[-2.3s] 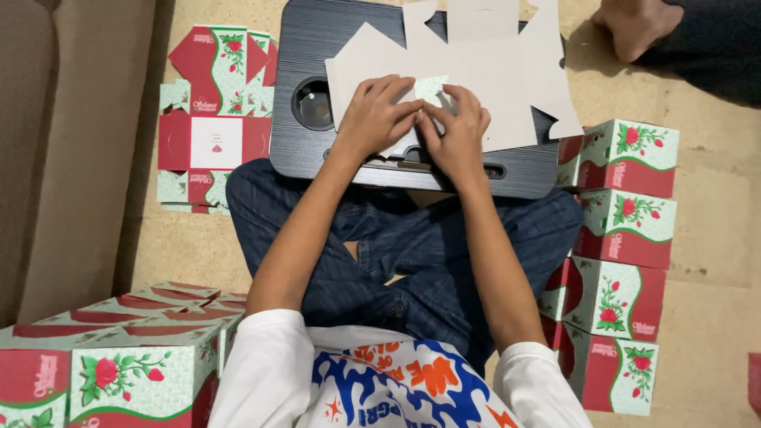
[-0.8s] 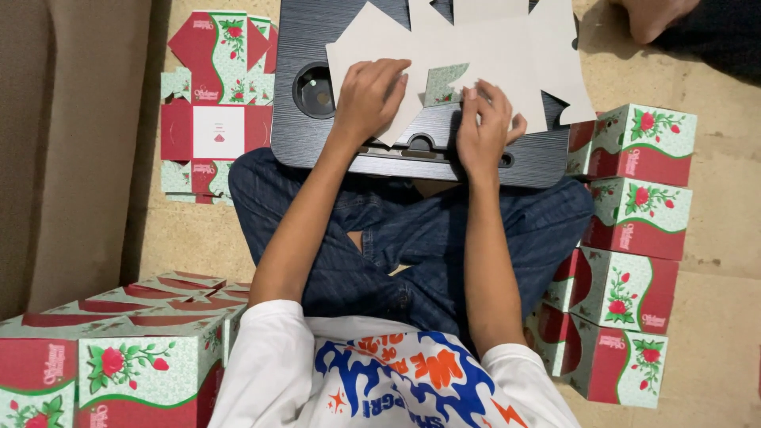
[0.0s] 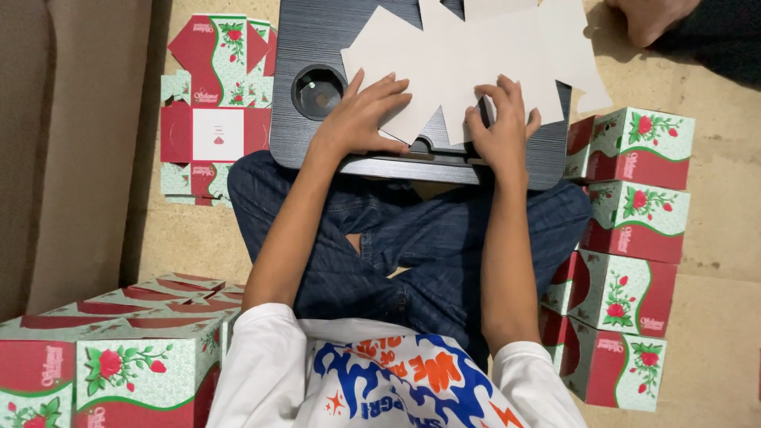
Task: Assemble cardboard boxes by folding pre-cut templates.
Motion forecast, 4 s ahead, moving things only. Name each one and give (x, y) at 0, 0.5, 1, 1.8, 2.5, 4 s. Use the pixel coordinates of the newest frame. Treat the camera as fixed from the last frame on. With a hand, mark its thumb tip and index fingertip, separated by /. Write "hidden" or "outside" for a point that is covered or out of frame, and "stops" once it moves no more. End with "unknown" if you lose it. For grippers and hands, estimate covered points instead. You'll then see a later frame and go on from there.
red and green floral cardboard box template: (473, 62) (477, 64) (480, 62) (487, 57) (488, 57) (495, 80)
left hand: (408, 154)/(409, 96) (414, 146)/(413, 111) (401, 102)/(404, 94) (417, 117)/(436, 96) (416, 123)/(435, 95) (404, 101)/(388, 50)
right hand: (473, 112)/(474, 95) (479, 109)/(480, 92) (480, 109)/(481, 90) (424, 132)/(417, 127) (445, 112)/(445, 125) (420, 57)/(431, 19)

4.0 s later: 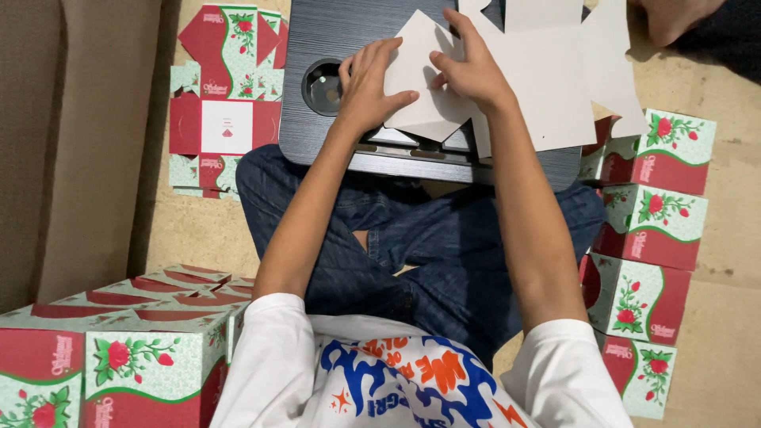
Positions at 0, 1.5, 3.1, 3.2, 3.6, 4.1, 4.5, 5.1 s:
red and green floral cardboard box template: (511, 77) (517, 74) (440, 156) (422, 154) (427, 159) (435, 160) stops
right hand: (435, 52)/(447, 12) (446, 45)/(424, 45) (442, 105)/(454, 71) (439, 110)/(457, 90) (444, 70)/(450, 35) (443, 72)/(452, 35) (448, 67)/(440, 32) (447, 66)/(442, 33)

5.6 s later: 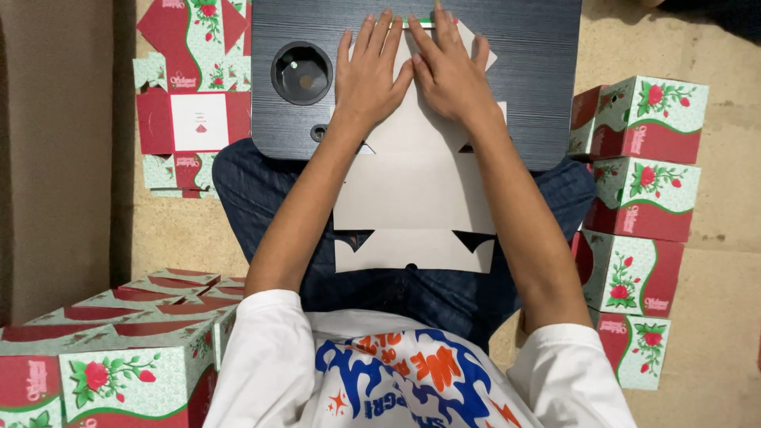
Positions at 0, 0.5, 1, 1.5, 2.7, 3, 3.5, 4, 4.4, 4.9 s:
red and green floral cardboard box template: (413, 152) (407, 134) (374, 98) (380, 87) (395, 79) (387, 79) (382, 79) (380, 81) (396, 81) (371, 113)
left hand: (410, 59)/(398, 19) (290, 39)/(287, 31) (291, 115)/(277, 97) (408, 153)/(408, 135) (432, 103)/(425, 110) (430, 108)/(428, 116) (436, 105)/(434, 114) (437, 127)/(440, 125) (443, 164)/(430, 147) (466, 113)/(465, 154)
right hand: (416, 56)/(410, 18) (504, 146)/(497, 117) (516, 178)/(523, 157) (506, 155)/(504, 148) (477, 125)/(483, 117) (481, 116)/(482, 101) (475, 108)/(473, 98) (458, 128)/(458, 118) (435, 173)/(434, 170) (414, 198)/(424, 183)

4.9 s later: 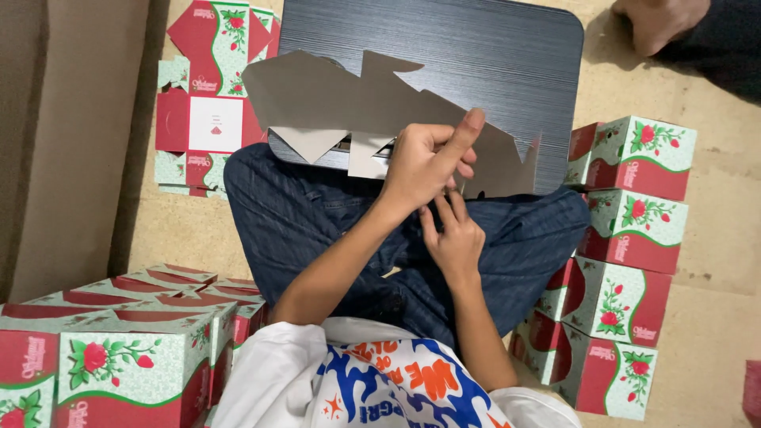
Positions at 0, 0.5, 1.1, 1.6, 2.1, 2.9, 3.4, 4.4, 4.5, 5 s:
red and green floral cardboard box template: (392, 119) (400, 122) (433, 162) (444, 174) (432, 173) (419, 152) (439, 88) (485, 127) (492, 130) (498, 139)
left hand: (484, 121)/(478, 161) (449, 161)/(434, 133) (442, 218)/(441, 201) (434, 226)/(431, 190) (451, 214)/(442, 194) (463, 220)/(465, 191) (406, 147)/(424, 140) (408, 167)/(425, 151) (413, 167)/(428, 149) (421, 175)/(436, 161)
right hand: (422, 204)/(433, 191) (443, 226)/(451, 186) (526, 216)/(522, 211) (542, 233)/(567, 225) (500, 215)/(519, 212) (466, 243)/(426, 204) (436, 214)/(425, 235) (543, 168)/(594, 154) (540, 173)/(563, 154) (509, 183)/(539, 164)

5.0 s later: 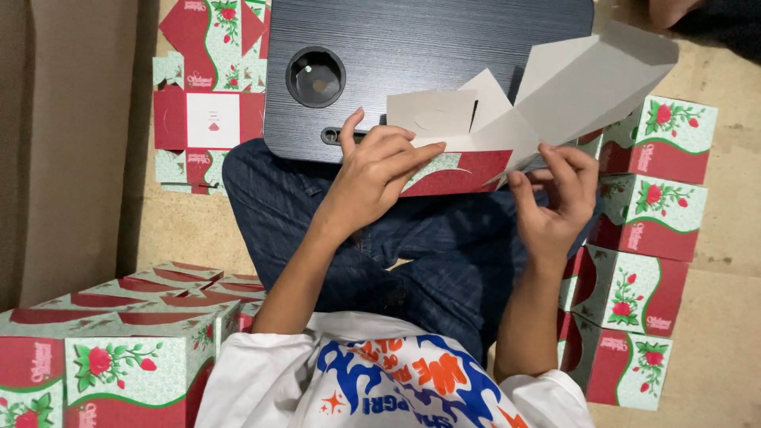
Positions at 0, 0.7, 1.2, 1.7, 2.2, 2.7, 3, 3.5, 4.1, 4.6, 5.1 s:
red and green floral cardboard box template: (505, 125) (482, 115) (486, 131) (502, 178) (479, 154) (472, 154) (481, 166) (479, 165) (490, 168) (467, 103) (444, 97)
left hand: (424, 166)/(440, 151) (429, 168)/(446, 164) (458, 152)/(457, 119) (461, 141)/(480, 135) (457, 207)/(461, 175) (458, 221)/(457, 188) (447, 223)/(451, 202) (463, 221)/(464, 219) (471, 231)/(468, 197) (412, 131)/(417, 140) (382, 102)/(377, 110)
right hand: (518, 171)/(550, 150) (462, 168)/(472, 156) (461, 206)/(488, 175) (437, 238)/(484, 205) (549, 261)/(531, 243) (481, 226)/(483, 247) (485, 233)/(499, 252) (459, 240)/(476, 218) (406, 228)/(417, 206) (373, 259)/(367, 254) (431, 223)/(442, 217)

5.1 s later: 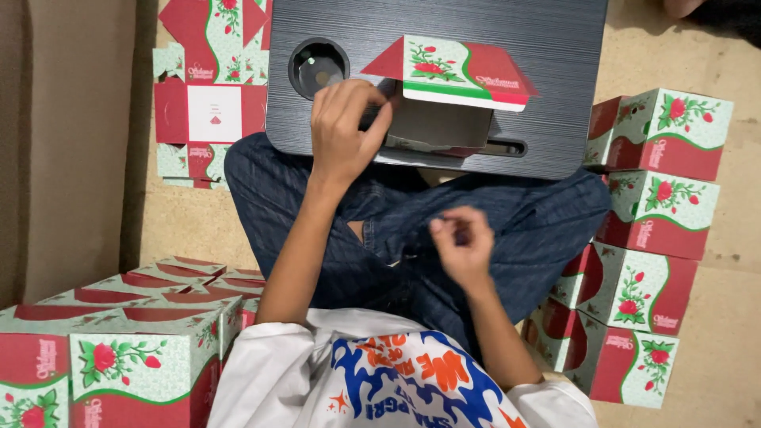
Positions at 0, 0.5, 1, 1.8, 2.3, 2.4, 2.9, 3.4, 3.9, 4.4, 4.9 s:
left hand: (385, 100)/(380, 108) (402, 70)/(405, 23) (404, 88)/(428, 56) (402, 94)/(423, 60) (400, 88)/(421, 57) (401, 87)/(422, 59) (406, 89)/(420, 59) (407, 86)/(422, 57) (400, 95)/(422, 69) (390, 100)/(421, 70) (376, 117)/(416, 64)
right hand: (435, 223)/(446, 217) (526, 90)/(525, 56) (521, 112)/(514, 63) (524, 116)/(514, 67) (516, 111)/(516, 68) (517, 113)/(515, 68) (514, 120)/(511, 72) (512, 119)/(511, 73) (515, 120)/(512, 75) (515, 122)/(510, 76) (509, 125)/(505, 78)

